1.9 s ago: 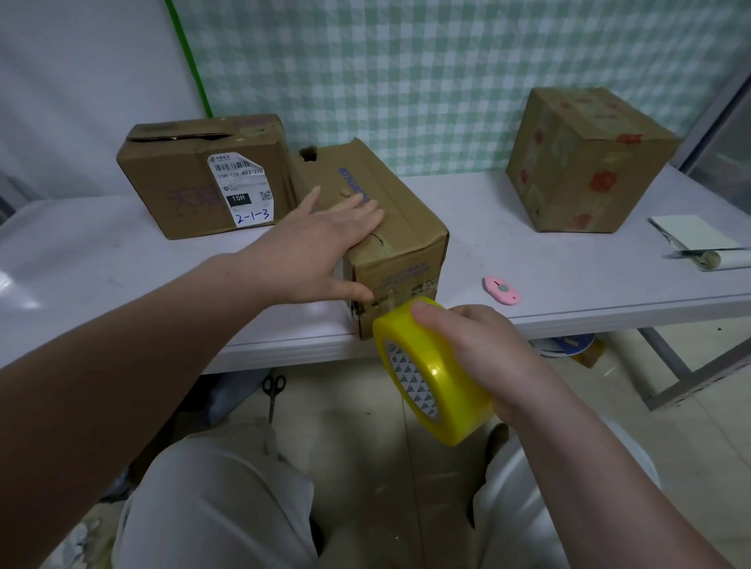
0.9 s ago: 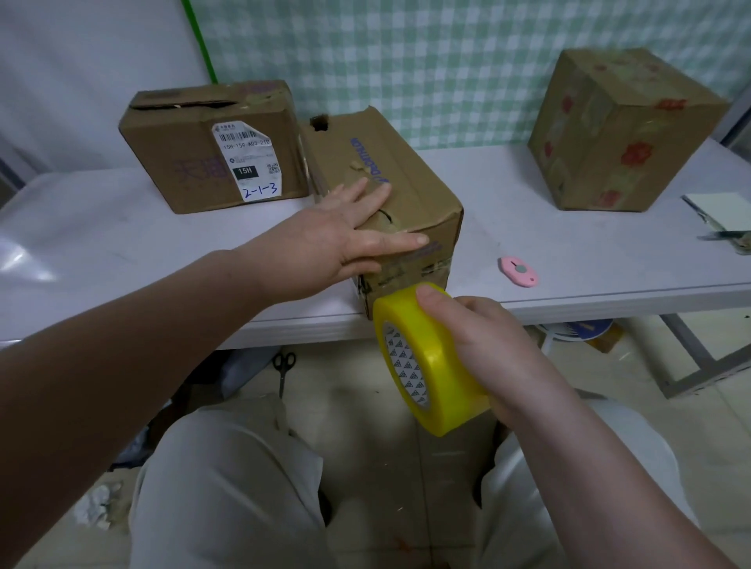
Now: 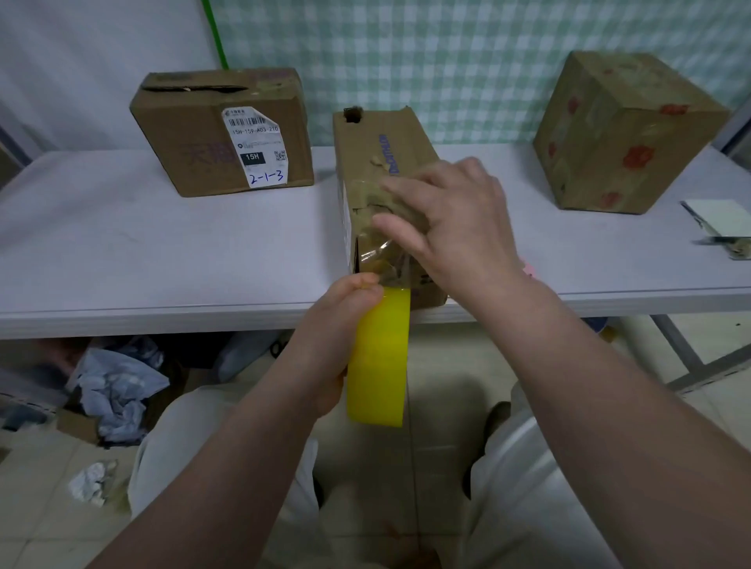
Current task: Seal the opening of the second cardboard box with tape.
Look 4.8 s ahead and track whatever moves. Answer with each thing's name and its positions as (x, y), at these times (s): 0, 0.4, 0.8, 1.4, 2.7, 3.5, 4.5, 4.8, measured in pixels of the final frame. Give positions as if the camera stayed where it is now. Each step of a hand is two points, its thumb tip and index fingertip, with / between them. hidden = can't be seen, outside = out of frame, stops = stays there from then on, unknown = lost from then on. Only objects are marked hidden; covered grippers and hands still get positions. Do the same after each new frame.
yellow packing tape roll: (379, 355) (369, 350) (359, 380) (367, 360) (357, 361) (354, 368) (345, 363) (342, 362)
small pink box cutter: (528, 270) hidden hidden hidden (429, 244) (390, 248) (370, 252) (399, 241)
left hand: (383, 284)/(389, 274) (380, 301)/(380, 273) (385, 317)/(381, 306) (384, 286)/(379, 281) (374, 287)/(373, 284) (363, 286)/(369, 285) (356, 282)/(361, 283) (357, 282)/(361, 282)
right hand: (374, 213)/(386, 193) (344, 237)/(358, 205) (342, 242)/(364, 203) (498, 188)/(480, 186) (422, 204)/(418, 234) (371, 243)/(372, 246) (360, 239)/(385, 257) (396, 231)/(411, 250)

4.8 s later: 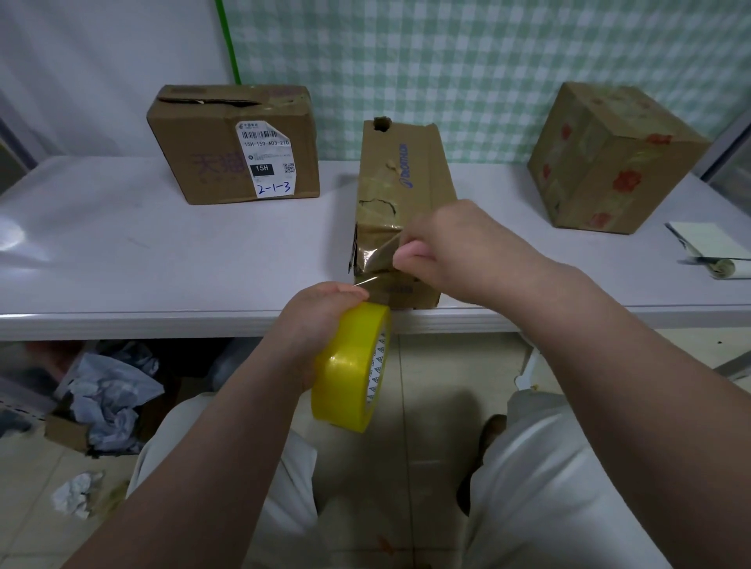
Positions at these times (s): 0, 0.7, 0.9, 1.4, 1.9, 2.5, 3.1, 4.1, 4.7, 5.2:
yellow packing tape roll: (352, 367) (325, 375) (320, 389) (337, 395) (415, 386) (490, 148) (405, 131) (399, 139) stops
small pink box cutter: (411, 252) (380, 217) (390, 211) (402, 294) (451, 280) (505, 79) (459, 152) stops
long cardboard box with blue lettering: (404, 209) (404, 209) (404, 209) (404, 209) (404, 209) (404, 209) (404, 226) stops
left hand: (368, 291)/(371, 290) (359, 304)/(362, 307) (363, 317)/(367, 321) (376, 312)/(384, 319) (442, 298)/(448, 265) (482, 95)/(503, 38) (423, 165)/(443, 145) (404, 220)/(401, 200) (395, 272)/(397, 205) (401, 254)/(395, 204)
right hand: (408, 242)/(421, 260) (389, 228)/(373, 224) (399, 222)/(383, 223) (365, 301)/(377, 302) (439, 285)/(447, 257) (533, 41)/(499, 67) (435, 192)/(445, 165) (433, 195)/(446, 177) stops

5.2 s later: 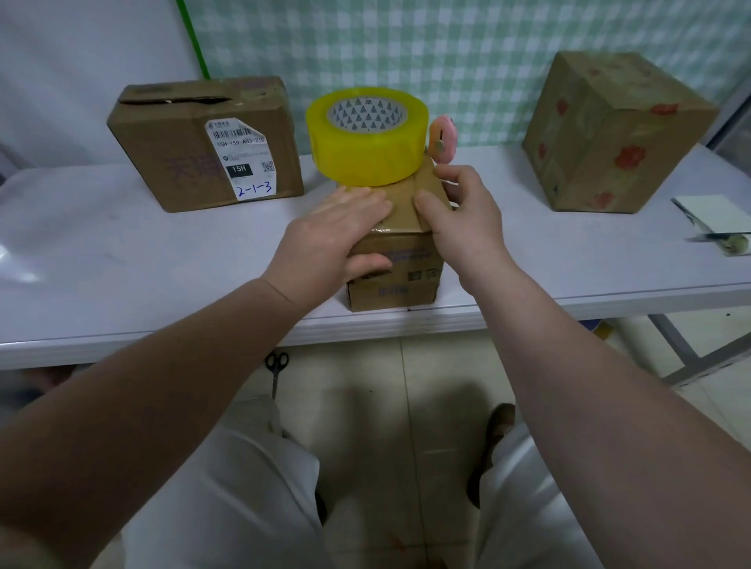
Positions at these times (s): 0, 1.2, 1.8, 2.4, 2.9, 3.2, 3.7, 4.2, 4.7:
long cardboard box with blue lettering: (393, 223) (384, 211) (396, 244) (388, 244) (394, 251) (389, 248) (383, 248) (381, 251) (386, 247)
left hand: (389, 256)/(380, 201) (271, 150)/(285, 194) (378, 238)/(387, 225) (419, 246)/(424, 240) (400, 236)/(412, 234) (388, 232)/(402, 232) (391, 236)/(405, 234) stops
right hand: (421, 191)/(429, 169) (471, 206)/(461, 164) (482, 163)/(465, 166) (464, 140)/(459, 158) (406, 242)/(414, 240) (405, 245)/(423, 248) (406, 246)/(419, 243) (410, 237)/(421, 240) (432, 218)/(434, 225)

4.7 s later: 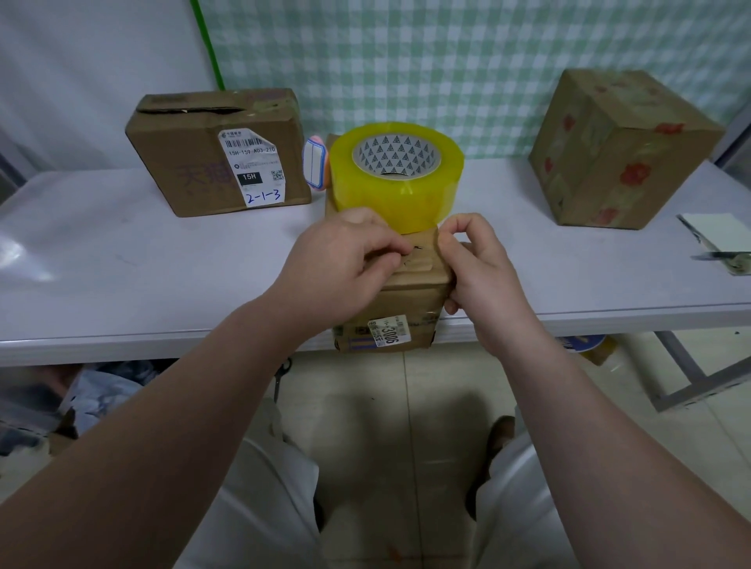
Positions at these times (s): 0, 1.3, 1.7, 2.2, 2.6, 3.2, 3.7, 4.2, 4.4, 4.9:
yellow packing tape roll: (395, 174) (395, 174) (388, 168) (406, 85) (362, 202) (386, 303) (343, 325) (329, 360) (330, 369) (338, 372)
small pink box cutter: (315, 163) (315, 163) (315, 163) (319, 23) (286, 81) (412, 175) (385, 190) (373, 221) (399, 217) (429, 237)
long cardboard box with blue lettering: (387, 260) (389, 270) (381, 270) (346, 217) stops
left hand: (399, 251)/(411, 244) (416, 284)/(415, 250) (393, 272)/(390, 223) (342, 93)/(346, 122) (321, 213)/(340, 154) (388, 281)/(393, 251) (341, 226)/(401, 230) (379, 270)/(376, 260) (377, 286)/(375, 278) (376, 291)/(377, 276)
right hand: (435, 232)/(436, 238) (425, 242)/(427, 243) (401, 194)/(413, 136) (382, 181)/(390, 134) (466, 62)/(459, 61) (388, 184)/(380, 185) (357, 188)/(359, 192) (354, 216)/(379, 214) (376, 235)/(359, 205) (379, 264)/(386, 270)

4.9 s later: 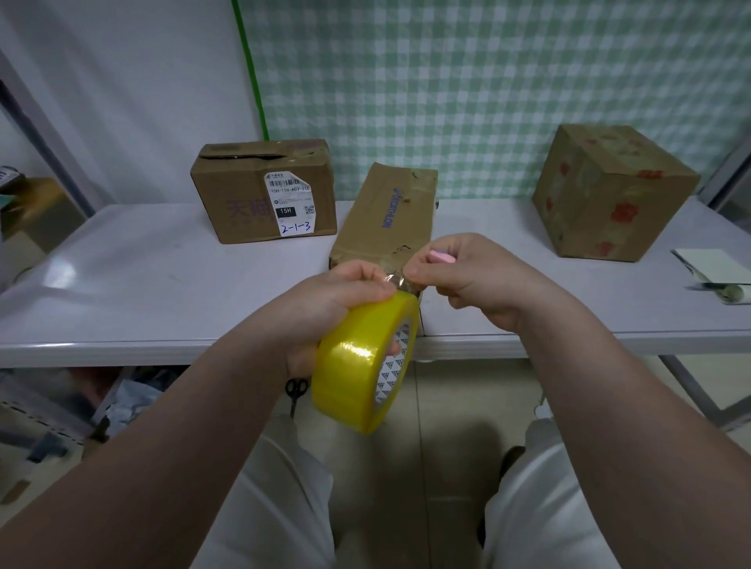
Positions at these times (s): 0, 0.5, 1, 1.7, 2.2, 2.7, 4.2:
small pink box cutter: (440, 257) (434, 219) (444, 199) (436, 214) (439, 220) (432, 220) (431, 230)
left hand: (399, 294)/(399, 285) (400, 291)/(407, 295) (394, 294)/(407, 312) (400, 298)/(396, 252) (395, 303)/(393, 259) (392, 306)/(391, 262) (394, 311)/(388, 259)
right hand: (399, 277)/(405, 282) (406, 229)/(415, 240) (416, 209)/(421, 221) (406, 218)/(413, 224) (407, 225)/(414, 228) (381, 226)/(414, 217) (403, 227)/(408, 232)

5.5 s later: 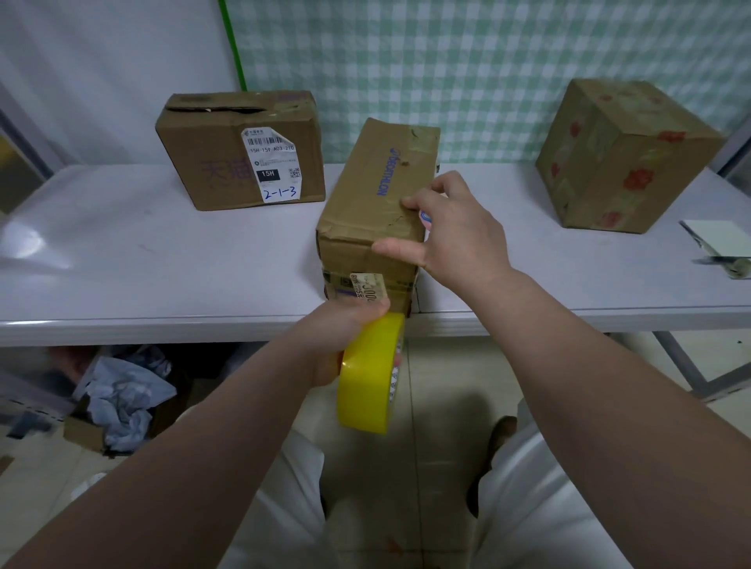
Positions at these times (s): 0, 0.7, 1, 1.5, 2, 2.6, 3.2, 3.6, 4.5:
yellow packing tape roll: (371, 372) (370, 361) (376, 362) (385, 361) (382, 363) (375, 363) (374, 362) (377, 362) (369, 375)
small pink box cutter: (425, 219) (422, 224) (448, 211) (452, 281) (421, 268) (392, 270) (394, 268) (394, 269) (440, 292)
left hand: (395, 302)/(397, 312) (395, 291)/(387, 290) (385, 295)/(370, 276) (395, 295)/(394, 288) (386, 289)/(397, 292) (382, 290)/(394, 296) (384, 287)/(394, 294) (386, 289)/(398, 294) (385, 302)/(390, 307)
right hand: (373, 243)/(403, 197) (374, 269)/(406, 200) (407, 212)/(430, 200) (439, 276)/(426, 272) (403, 267)/(416, 275) (381, 259)/(398, 267) (393, 257)/(398, 255) (390, 255)/(400, 259) (440, 287)/(447, 304)

